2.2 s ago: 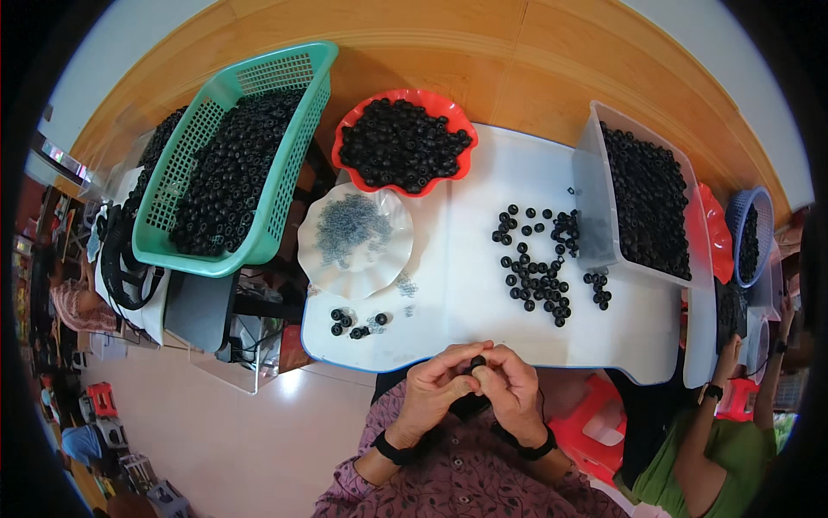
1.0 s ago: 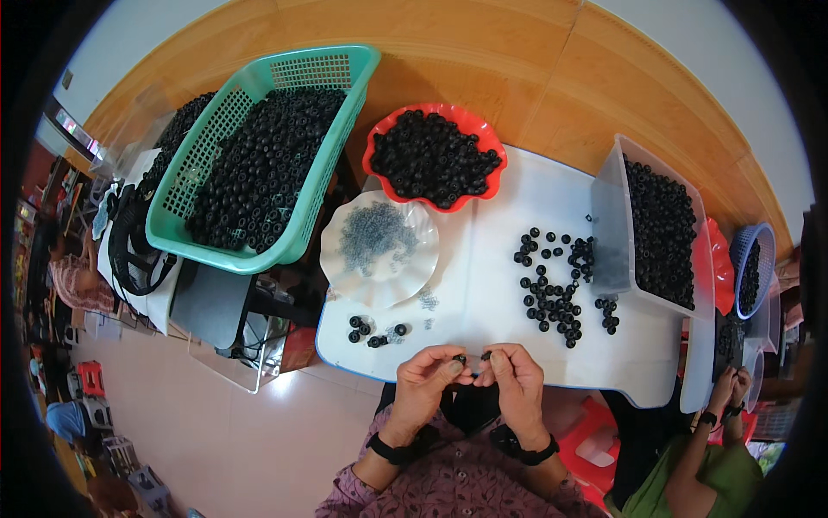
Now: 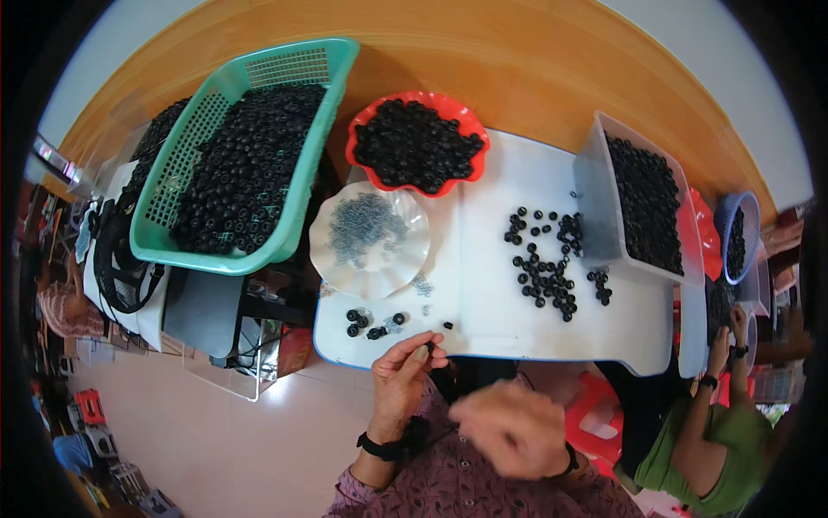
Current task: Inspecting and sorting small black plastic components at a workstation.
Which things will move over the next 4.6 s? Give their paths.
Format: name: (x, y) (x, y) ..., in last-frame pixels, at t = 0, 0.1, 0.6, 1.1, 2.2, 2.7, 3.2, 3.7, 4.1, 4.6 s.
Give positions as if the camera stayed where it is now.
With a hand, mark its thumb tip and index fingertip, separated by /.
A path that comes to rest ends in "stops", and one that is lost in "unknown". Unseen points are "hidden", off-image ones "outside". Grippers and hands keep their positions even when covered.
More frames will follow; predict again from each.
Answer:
round black plastic bead housing: (428, 346) (430, 347) (435, 358) (442, 356) (439, 346) (440, 345) (438, 346) (457, 349) (480, 366) (482, 388)
small black plastic plunger: hidden hidden hidden hidden hidden hidden hidden (537, 306) (497, 356) (496, 380)
left hand: (423, 350)/(429, 332) (422, 351)/(429, 334) (427, 360)/(434, 344) (436, 360)/(441, 344) (432, 348)/(440, 335) (433, 348)/(440, 334) (432, 347)/(440, 335) (450, 352)/(459, 338) (473, 369)/(483, 351) (471, 390)/(485, 373)
right hand: (471, 427)/(466, 421) (453, 507)/(436, 499) outside (518, 351)/(515, 336) (576, 272)/(573, 264) (572, 267)/(569, 262) (572, 272)/(567, 264) (545, 311)/(541, 302) (504, 362)/(507, 342) (501, 386)/(500, 373)

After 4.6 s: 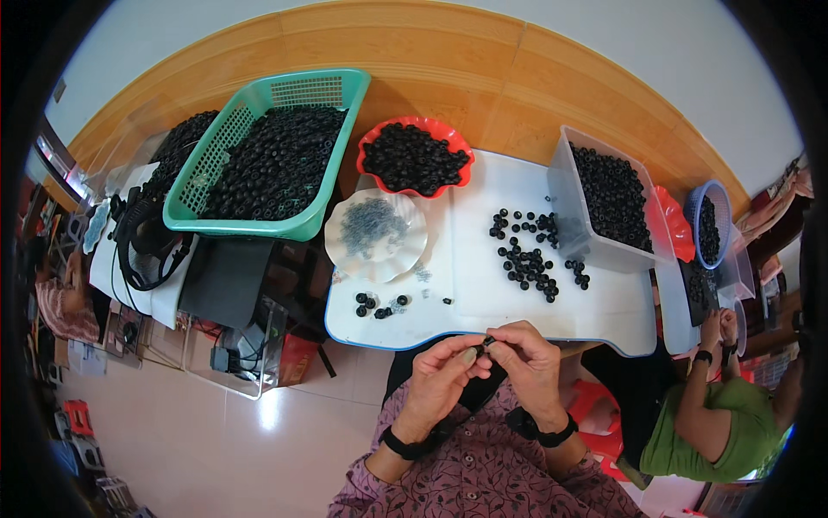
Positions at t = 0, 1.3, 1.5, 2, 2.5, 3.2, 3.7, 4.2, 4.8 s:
round black plastic bead housing: (477, 350) (471, 357) (470, 358) (467, 361) (471, 362) (469, 364) (471, 361) (467, 362) (456, 363)
small black plastic plunger: (489, 341) (485, 361) (486, 362) (479, 365) (479, 364) (472, 366) (475, 363) (472, 364) hidden
left hand: (468, 352)/(479, 337) (458, 360)/(470, 343) (458, 362)/(468, 344) (460, 365)/(465, 349) (466, 368)/(466, 350) (464, 370)/(464, 355) (464, 365)/(466, 350) (457, 363)/(466, 348) (450, 369)/(458, 349)
right hand: (494, 347)/(492, 332) (491, 363)/(493, 354) (491, 367)/(496, 357) (482, 370)/(488, 359) (482, 369)/(488, 357) (473, 372)/(479, 358) (480, 367)/(485, 356) (477, 371)/(482, 359) (470, 384)/(483, 352)

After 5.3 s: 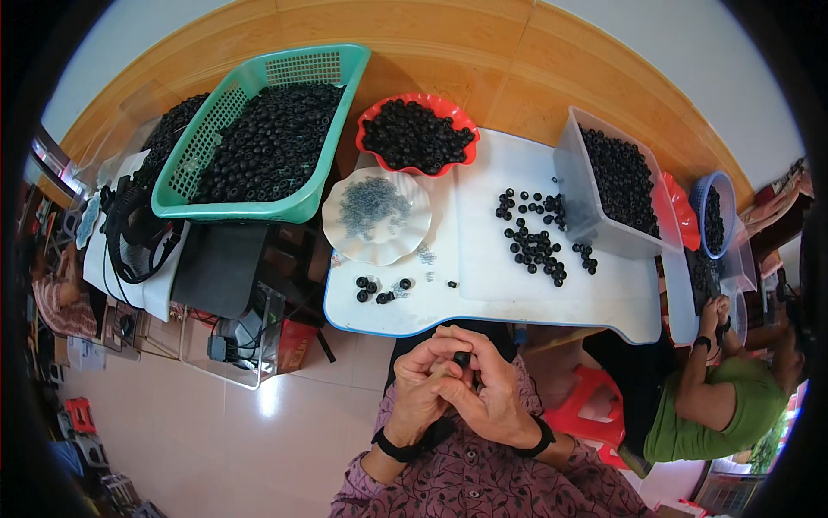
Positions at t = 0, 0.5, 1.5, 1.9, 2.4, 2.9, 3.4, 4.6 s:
round black plastic bead housing: (462, 359) (457, 347) (446, 321) (420, 314) (440, 313) (441, 312) (434, 307) (441, 308)
small black plastic plunger: hidden hidden (477, 307) (480, 295) (502, 291) (523, 284) (515, 256) (515, 256)
left hand: (460, 367)/(463, 344) (446, 349)/(457, 339) (438, 324)/(447, 311) (417, 316)/(425, 305) (431, 312)/(444, 304) stops
right hand: (437, 383)/(456, 331) (442, 365)/(454, 322) (483, 312)/(476, 304) (482, 301)/(482, 290) (501, 300)/(501, 290) (519, 296)/(523, 282) (655, 336)/(670, 319) (516, 312)/(512, 306)

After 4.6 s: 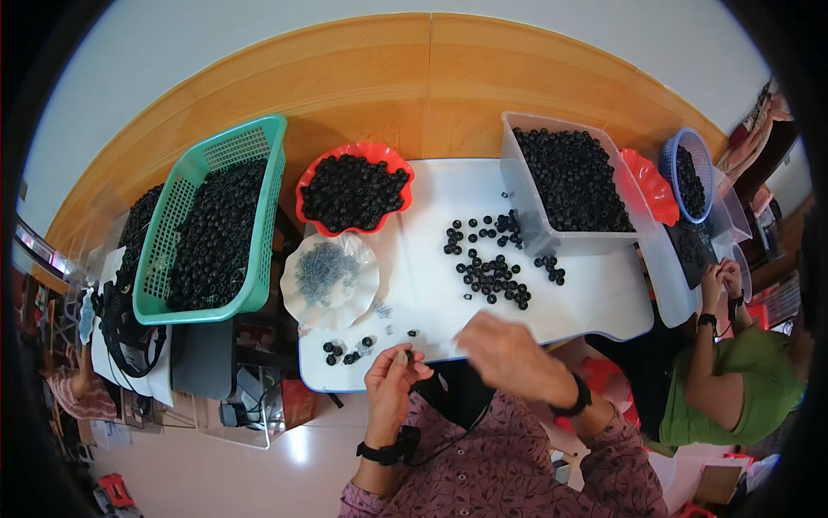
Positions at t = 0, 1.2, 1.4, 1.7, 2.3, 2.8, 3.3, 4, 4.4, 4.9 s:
round black plastic bead housing: (409, 355) (410, 358) (414, 359) (428, 366) (446, 372) (445, 373) (438, 373) (441, 379) stops
small black plastic plunger: hidden (492, 265) (483, 304) (466, 338) (458, 361) (458, 366) (456, 370) (455, 376) stops
left hand: (400, 355)/(409, 347) (402, 360)/(411, 349) (406, 361)/(414, 348) (419, 367)/(428, 353) (432, 373)/(447, 361) (428, 375)/(446, 360) (425, 374)/(436, 359) (433, 383)/(440, 365) stops
right hand: (473, 353)/(467, 348) (496, 276)/(496, 267) (488, 308)/(480, 297) (471, 342)/(462, 332) (466, 366)/(457, 352) (464, 367)/(458, 358) (461, 373)/(456, 363) (458, 381)/(455, 369) stops

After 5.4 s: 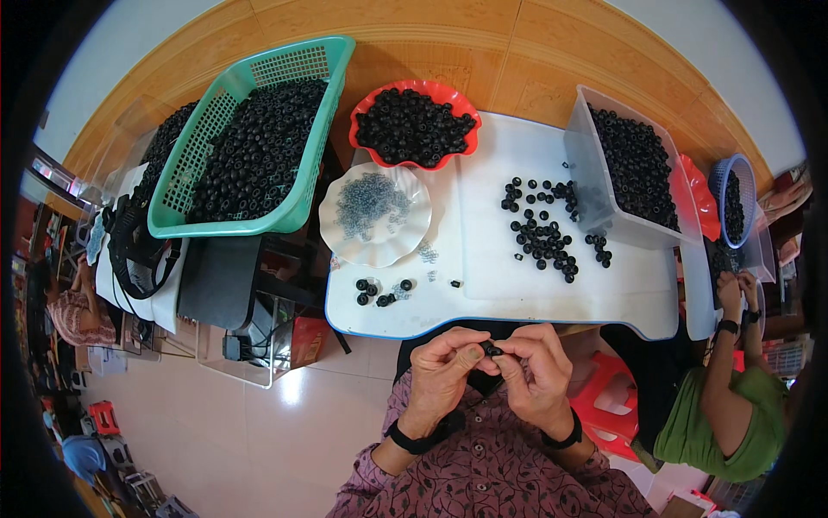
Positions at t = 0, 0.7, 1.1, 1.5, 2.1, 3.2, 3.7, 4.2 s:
round black plastic bead housing: (488, 348) (486, 349) (487, 345) (477, 339) (465, 332) (488, 316) (529, 333) (521, 342)
small black plastic plunger: (497, 351) (490, 349) (492, 345) (482, 339) (468, 332) (488, 317) (529, 333) (521, 342)
left hand: (476, 350)/(485, 337) (487, 359)/(486, 335) (484, 354)/(486, 334) (472, 353)/(480, 337) (447, 325)/(468, 318) (470, 317)/(487, 298) (510, 331)/(530, 310) (502, 339)/(527, 323)
right hand: (501, 353)/(506, 342) (497, 361)/(501, 346) (496, 362)/(505, 338) (455, 365)/(468, 326) (484, 363)/(503, 320) (695, 467)/(687, 464) (705, 506)/(696, 510) unknown

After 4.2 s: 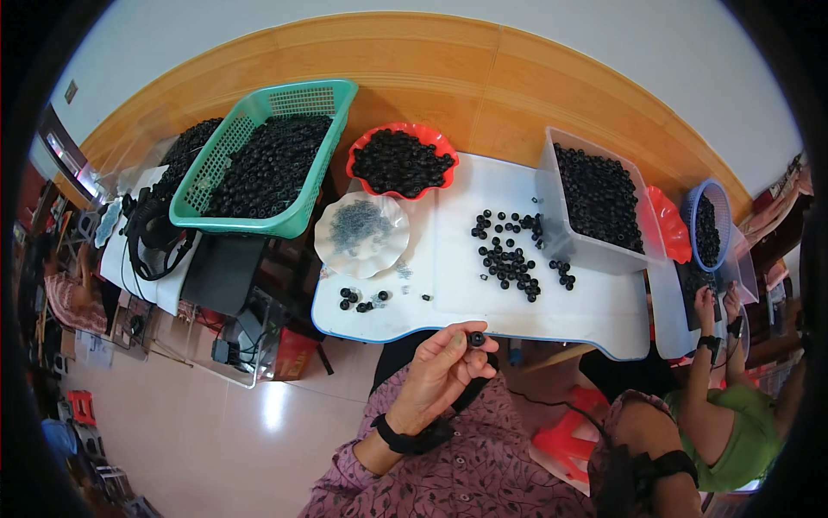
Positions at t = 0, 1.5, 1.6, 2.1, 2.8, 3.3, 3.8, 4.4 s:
round black plastic bead housing: (476, 339) (446, 312) (446, 303) hidden hidden hidden hidden hidden
small black plastic plunger: (476, 339) (448, 312) (448, 303) hidden hidden hidden hidden hidden
left hand: (459, 335)/(482, 323) (437, 306)/(452, 303) (434, 294)/(451, 294) (403, 168)/(418, 175) (436, 313)/(441, 308) stops
right hand: outside (503, 361)/(497, 353) (498, 356)/(493, 349) (486, 348)/(483, 342) (532, 307)/(532, 300) (534, 276)/(534, 247) (526, 257)/(522, 231) (519, 217)/(524, 207)

